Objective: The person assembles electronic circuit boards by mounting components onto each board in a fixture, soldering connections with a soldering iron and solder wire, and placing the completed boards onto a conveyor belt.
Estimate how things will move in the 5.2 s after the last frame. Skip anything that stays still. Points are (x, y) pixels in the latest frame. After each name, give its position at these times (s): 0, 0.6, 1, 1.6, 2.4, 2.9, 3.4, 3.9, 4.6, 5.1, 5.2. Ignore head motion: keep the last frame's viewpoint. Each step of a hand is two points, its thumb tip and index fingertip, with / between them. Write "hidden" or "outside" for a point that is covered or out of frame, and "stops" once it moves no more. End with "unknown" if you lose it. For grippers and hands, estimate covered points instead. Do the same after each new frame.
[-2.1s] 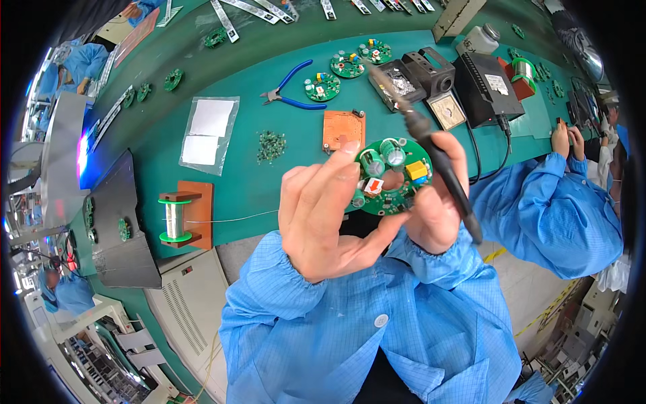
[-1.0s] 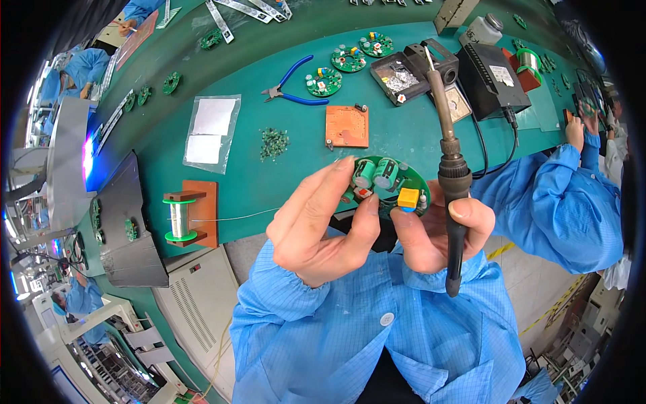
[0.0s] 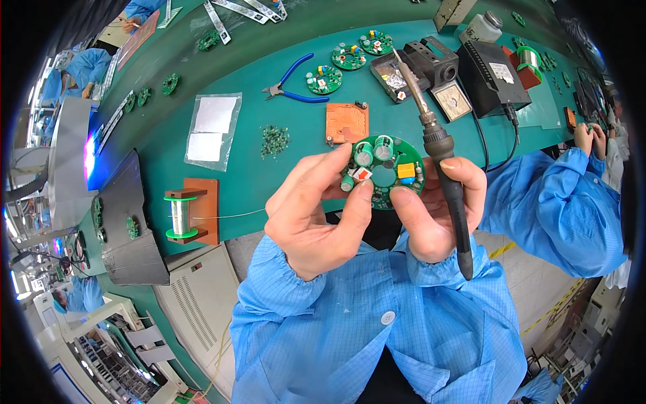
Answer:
soldering iron: (439, 146) (429, 137) (435, 138) (437, 141) (458, 164) (393, 145) (441, 216) (418, 222) stops
round green circuit board: (384, 173) (382, 172) (386, 181) (385, 194) (387, 187) (353, 167) (341, 182) (340, 185) stops
white sticker with red arrow: (361, 175) (358, 165) (363, 168) (368, 176) (379, 167) hidden hidden hidden hidden hidden hidden
left hand: (365, 184)/(345, 142) (345, 169)/(348, 136) (350, 172)/(361, 148) (354, 176)/(371, 156) (394, 228)/(365, 160) (366, 168)/(349, 139) (340, 173)/(328, 157) (337, 175)/(326, 159) (335, 177)/(324, 161) unknown
right hand: (390, 200)/(443, 163) (383, 202)/(436, 140) (374, 226)/(440, 144) (360, 270)/(441, 158) (370, 236)/(439, 160) (342, 197)/(366, 169) (446, 267)/(447, 239) (438, 263)/(432, 233) (436, 259)/(431, 235) (437, 255)/(432, 234) (437, 253)/(434, 233)

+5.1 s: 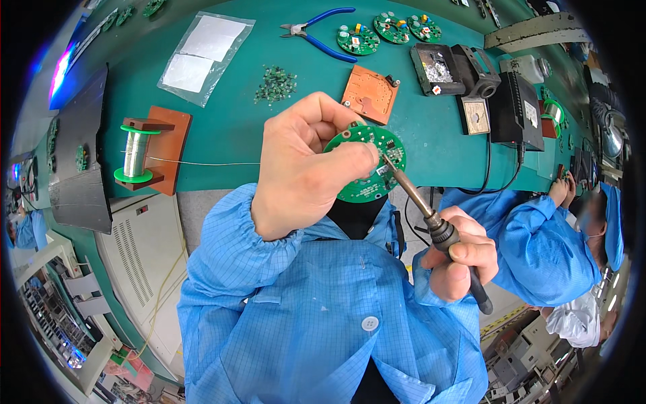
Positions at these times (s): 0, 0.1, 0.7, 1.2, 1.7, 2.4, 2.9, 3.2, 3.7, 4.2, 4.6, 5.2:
soldering iron: (442, 233) (444, 234) (436, 237) (472, 227) (490, 198) (471, 144) (508, 191) (507, 193) (464, 174) (509, 183) (514, 185) (475, 139)
round green circuit board: (367, 164) (367, 164) (369, 168) (371, 171) (396, 209) (420, 206) (438, 193) (444, 189) (418, 179) (467, 178) (474, 180) (440, 170)
white sticker with red arrow: hidden hidden hidden hidden (415, 207) (430, 221) (425, 214) (433, 209) (412, 197) (426, 107) (432, 92) (439, 91)
right hand: (453, 271)/(454, 248) (454, 269)/(456, 247) (448, 273)/(450, 250) (463, 277)/(474, 244) (406, 216)/(485, 216) (390, 289)/(490, 144) (421, 251)/(495, 177) (404, 245)/(480, 194) (388, 203)/(474, 194) (421, 197)/(510, 194) (429, 199)/(517, 192) (407, 203)/(477, 147)

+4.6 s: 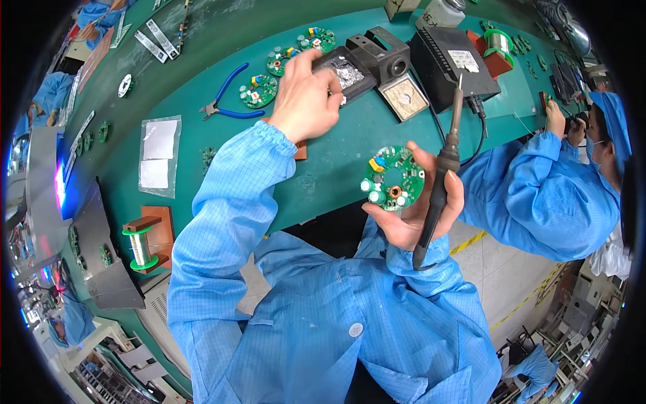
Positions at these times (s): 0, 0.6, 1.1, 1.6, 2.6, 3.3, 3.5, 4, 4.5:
soldering iron: (448, 162) (361, 142) (344, 143) (360, 197) (352, 192) (349, 193) (381, 165) (450, 97) (419, 70)
round green circuit board: (393, 179) (341, 189) (314, 177) stops
solder wire: (203, 234) (203, 234) (215, 231) (229, 221) (233, 219) (228, 220) (223, 224) (209, 231) (201, 236)
left hand: (335, 95)/(332, 86) (310, 226)/(307, 200) (272, 194)/(270, 185) (305, 201)/(302, 196) (307, 196)/(305, 190) (307, 197)/(305, 194) (309, 212)/(304, 213) (300, 193)/(296, 197) (286, 208)/(282, 211)
right hand: (359, 213)/(448, 171) (326, 229)/(378, 145) (324, 186)/(350, 139) (378, 217)/(383, 194) (368, 209)/(372, 194) (370, 207)/(372, 189) (390, 185)/(395, 162) (466, 100)/(459, 97) (428, 76)/(425, 63)

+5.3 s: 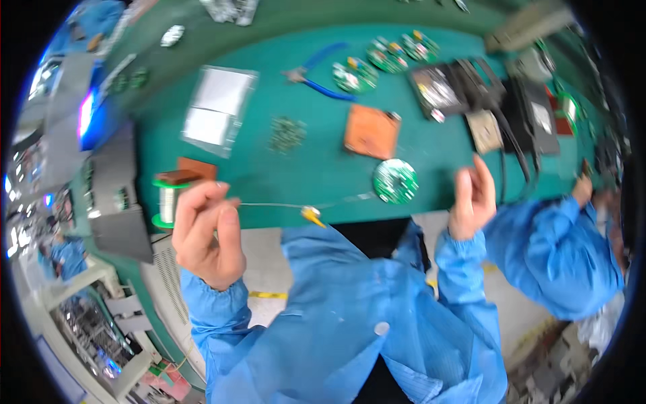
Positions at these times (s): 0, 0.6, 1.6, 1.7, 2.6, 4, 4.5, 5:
round green circuit board: (173, 35) (185, 37) (361, 223) (368, 236) (367, 241) (373, 228) (372, 229) (423, 200)
left hand: (228, 199)/(233, 196) (194, 40)/(180, 37) (365, 260)/(342, 192) (378, 279)/(341, 203) (377, 285)/(331, 209) (378, 269)/(334, 189) (377, 272)/(333, 190) (372, 245)/(359, 184)
right hand: (463, 175)/(475, 157) (451, 187)/(460, 172) (407, 245)/(385, 178) (418, 249)/(388, 189) (419, 254)/(383, 197) (419, 239)/(389, 187) (423, 245)/(390, 191) (447, 217)/(434, 178)

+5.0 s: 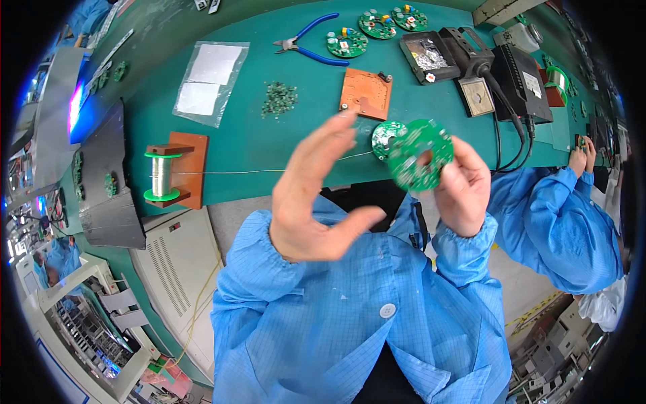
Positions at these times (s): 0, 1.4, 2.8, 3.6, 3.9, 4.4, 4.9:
round green circuit board: (420, 156) (407, 175) (394, 193) (403, 187) (398, 184) (422, 168) (430, 159)
orange square fixture: (365, 94) (365, 94) (365, 94) (365, 94) (365, 94) (365, 94) (361, 115)
left hand: (372, 201)/(354, 126) (381, 171)/(386, 147) (373, 223)/(426, 173) (390, 203)/(403, 149) (388, 192)/(393, 149) (368, 156)/(364, 138) (368, 168)/(355, 172)
right hand: (447, 167)/(429, 132) (400, 201)/(447, 163) (369, 217)/(385, 208) (392, 236)/(411, 174) (384, 235)/(406, 170) (426, 200)/(441, 130) (438, 183)/(449, 125)

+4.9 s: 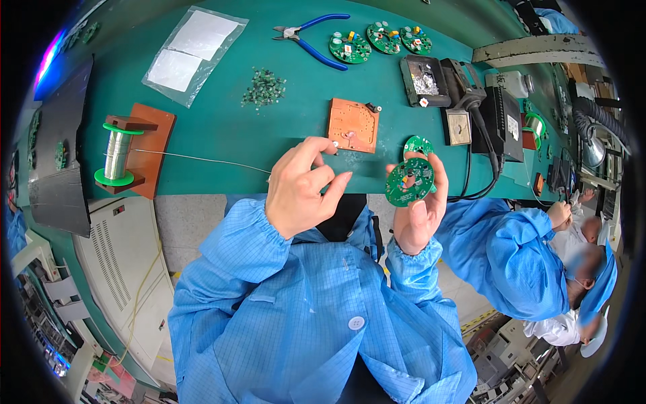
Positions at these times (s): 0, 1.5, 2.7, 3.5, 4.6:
round green circuit board: (410, 182) (389, 168) (387, 134) (366, 131) (360, 127)
orange square fixture: (353, 126) (351, 129) (356, 122) (346, 118) (341, 117)
left hand: (342, 180)/(329, 182) (328, 161)/(333, 141) (344, 147)/(344, 125) (347, 149)/(344, 129) (343, 144)/(339, 124)
right hand: (417, 206)/(431, 151) (371, 203)/(398, 143) (372, 163)/(389, 104) (365, 159)/(353, 109) (362, 157)/(346, 112)

